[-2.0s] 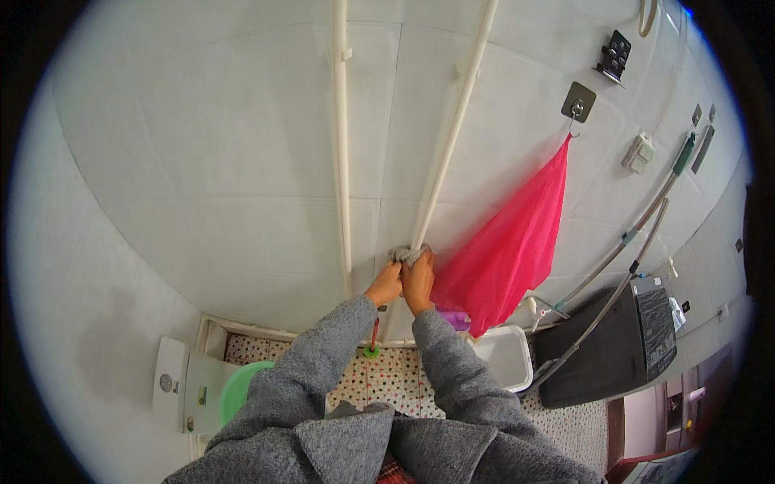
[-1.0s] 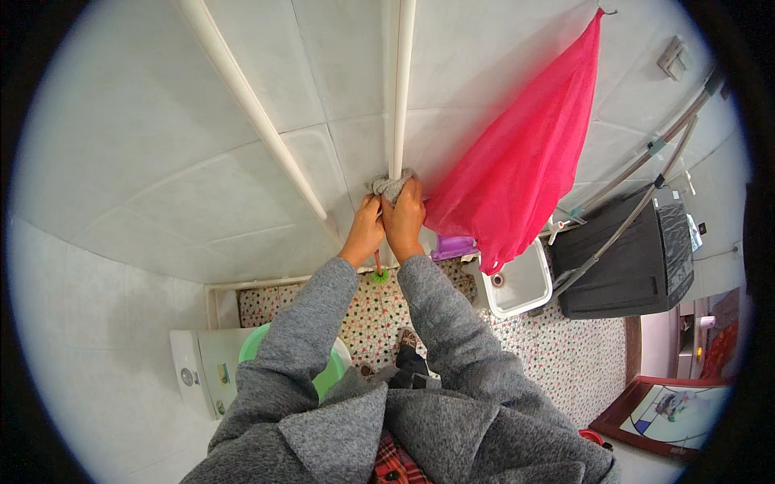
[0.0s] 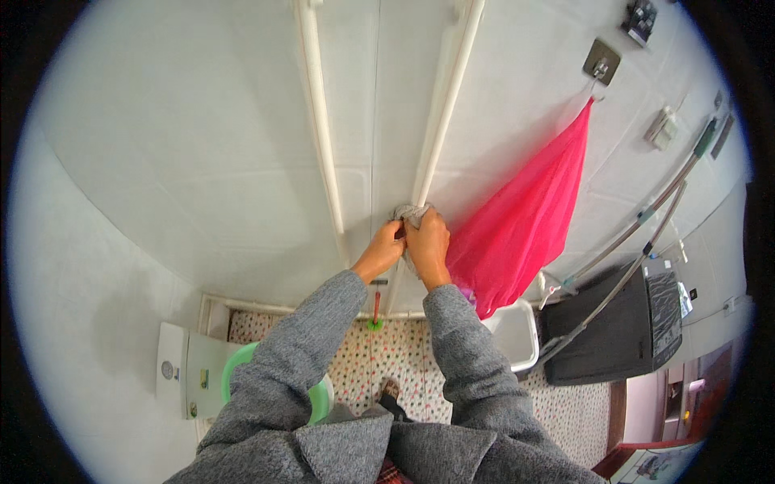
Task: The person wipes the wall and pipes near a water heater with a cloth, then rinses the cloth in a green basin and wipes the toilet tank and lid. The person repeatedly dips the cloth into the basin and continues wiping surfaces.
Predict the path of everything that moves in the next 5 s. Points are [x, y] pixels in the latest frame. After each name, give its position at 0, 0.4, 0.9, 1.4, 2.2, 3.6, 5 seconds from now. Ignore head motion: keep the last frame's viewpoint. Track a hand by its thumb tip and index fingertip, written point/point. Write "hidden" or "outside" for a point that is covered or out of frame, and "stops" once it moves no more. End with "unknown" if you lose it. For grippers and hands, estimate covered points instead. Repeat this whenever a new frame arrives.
grey cleaning cloth: [409, 217] [451, 84] outside hidden hidden hidden hidden
left hand: [409, 238]/[410, 230] [450, 106]/[449, 83] outside [494, 19]/outside [488, 21]/outside [491, 20]/outside [493, 22]/outside
right hand: [407, 220]/[423, 213] [452, 73]/[476, 83] outside unknown

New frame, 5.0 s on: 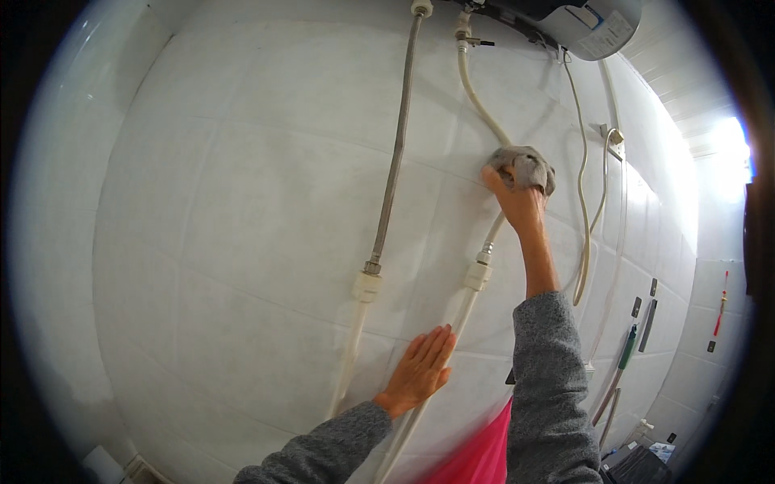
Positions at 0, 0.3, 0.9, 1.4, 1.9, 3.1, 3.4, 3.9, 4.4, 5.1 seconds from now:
grey cleaning cloth: [523, 168] [523, 155] [474, 81] [524, 161] [454, 60] [452, 66] [472, 106] [519, 164] [502, 221] [374, 259]
left hand: [447, 367]/[452, 334] [451, 368]/[456, 335] [449, 368]/[454, 336] [450, 370]/[454, 336] [454, 370]/[457, 338] [456, 371]/[459, 339] [453, 371]/[456, 337] [454, 369]/[458, 336] [457, 373]/[458, 334] [390, 310]/[360, 272]
right hand: [499, 171]/[514, 162] [506, 157]/[517, 154] [473, 97]/[475, 90] [513, 168]/[522, 153] [468, 82]/[465, 59] [468, 86]/[463, 64] [487, 113]/[486, 98] [518, 158]/[521, 159] [518, 198]/[520, 199] [364, 263]/[380, 252]

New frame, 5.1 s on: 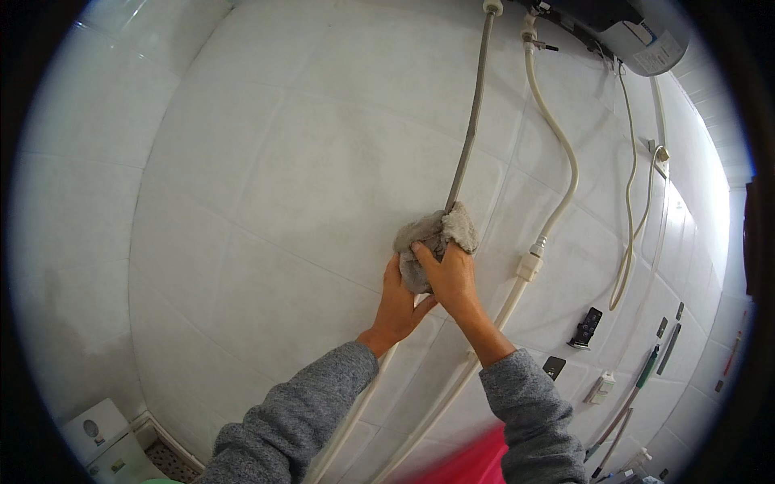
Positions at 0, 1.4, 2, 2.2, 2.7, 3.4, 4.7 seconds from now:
grey cleaning cloth: [432, 238] [448, 181] [463, 102] [455, 137] [421, 240] [505, 174] [481, 101]
left hand: [440, 291]/[415, 250] [432, 292]/[419, 254] [430, 289]/[416, 252] [427, 288]/[413, 250] [425, 291]/[419, 268] [429, 288]/[416, 251] [432, 291]/[418, 252]
right hand: [423, 240]/[438, 233] [461, 155]/[466, 160] [477, 75]/[483, 80] [466, 110]/[472, 119] [448, 217]/[460, 217] [532, 139]/[530, 147] [467, 93]/[472, 105]

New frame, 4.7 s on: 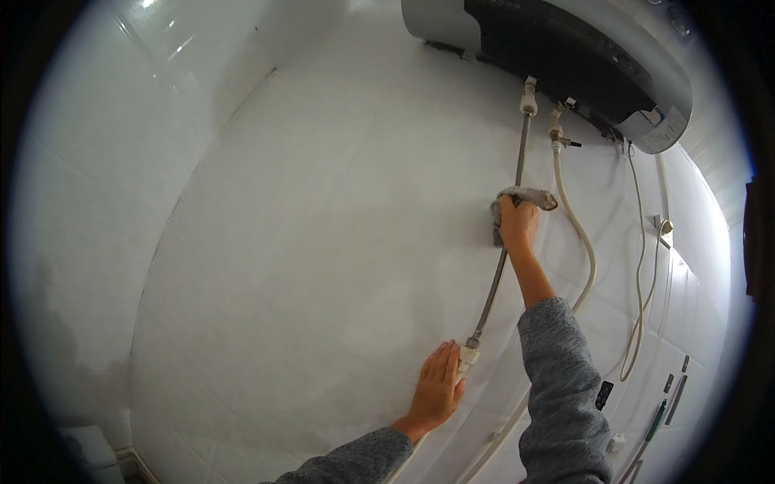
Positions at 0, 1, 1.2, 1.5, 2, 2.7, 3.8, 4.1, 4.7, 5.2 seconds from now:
grey cleaning cloth: [516, 203] [518, 200] [506, 268] [512, 233] [520, 165] [571, 280] [553, 196] [578, 246] [557, 321] [564, 373]
left hand: [464, 380]/[455, 347] [466, 383]/[459, 350] [463, 383]/[457, 350] [462, 382]/[456, 350] [463, 383]/[457, 348] [451, 377]/[446, 343] [458, 382]/[451, 346] [453, 379]/[444, 343] [451, 374]/[437, 337] [437, 406]/[427, 379]
right hand: [504, 196]/[506, 207] [512, 201]/[518, 197] [492, 279]/[500, 263] [502, 240]/[507, 224] [512, 156]/[521, 162] [547, 293]/[551, 291] [556, 204]/[555, 195] [579, 250]/[582, 230] [545, 319]/[556, 307] [554, 367]/[553, 360]

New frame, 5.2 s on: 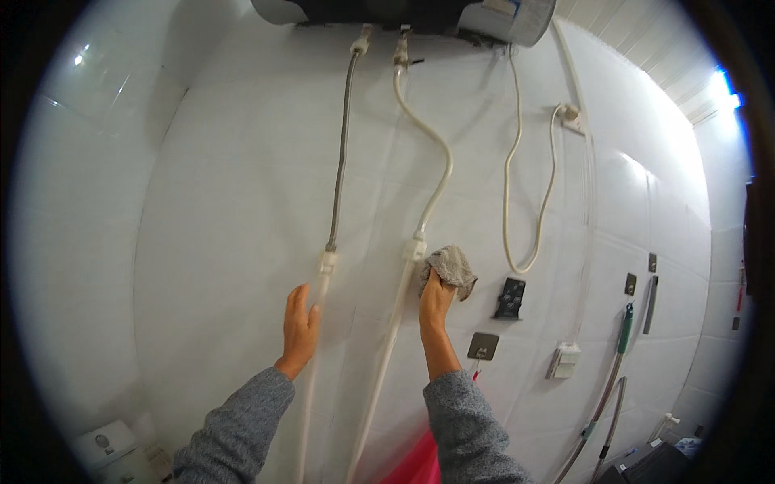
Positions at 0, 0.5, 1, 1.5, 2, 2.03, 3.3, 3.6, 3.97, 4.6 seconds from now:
grey cleaning cloth: [451, 270] [395, 360] [398, 332] [451, 340] [546, 262] [540, 257] [504, 249] [514, 264] [524, 263] [507, 259]
white power cord: [519, 271] [519, 271] [519, 271] [519, 271] [519, 271] [497, 245] [509, 255] [510, 258] stops
left hand: [316, 306]/[306, 284] [381, 359]/[378, 335] [378, 339]/[377, 325] [437, 338]/[432, 332] [486, 219]/[485, 220] [489, 218]/[488, 221] [473, 184]/[472, 193] [462, 180]/[463, 190] [462, 185]/[457, 191] [486, 255]/[488, 253]
right hand: [432, 263]/[436, 258] [378, 358]/[398, 334] [382, 331]/[410, 307] [436, 349]/[434, 339] [538, 271]/[533, 270] [534, 263]/[529, 263] [496, 255]/[498, 250] [507, 269]/[509, 260] [518, 269]/[518, 259] [500, 269]/[502, 261]

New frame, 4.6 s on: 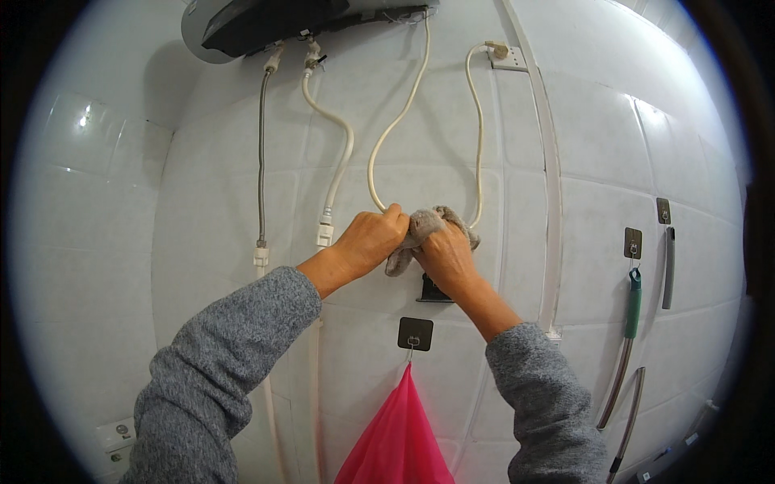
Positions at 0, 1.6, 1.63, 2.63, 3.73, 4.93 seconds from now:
grey cleaning cloth: [425, 231] [493, 134] [491, 132] [425, 229] [463, 200] [450, 257]
white power cord: [418, 229] [352, 198] [349, 195] [372, 212] [391, 222] [406, 235]
left hand: [390, 229]/[389, 227] [326, 198]/[320, 187] [326, 197]/[320, 186] [352, 213]/[335, 202] [377, 223]/[359, 213] [384, 235]/[381, 197]
right hand: [418, 244]/[416, 233] [504, 114]/[497, 116] [501, 111]/[494, 114] [438, 192]/[432, 196] [467, 171]/[461, 177] [454, 230]/[446, 225]

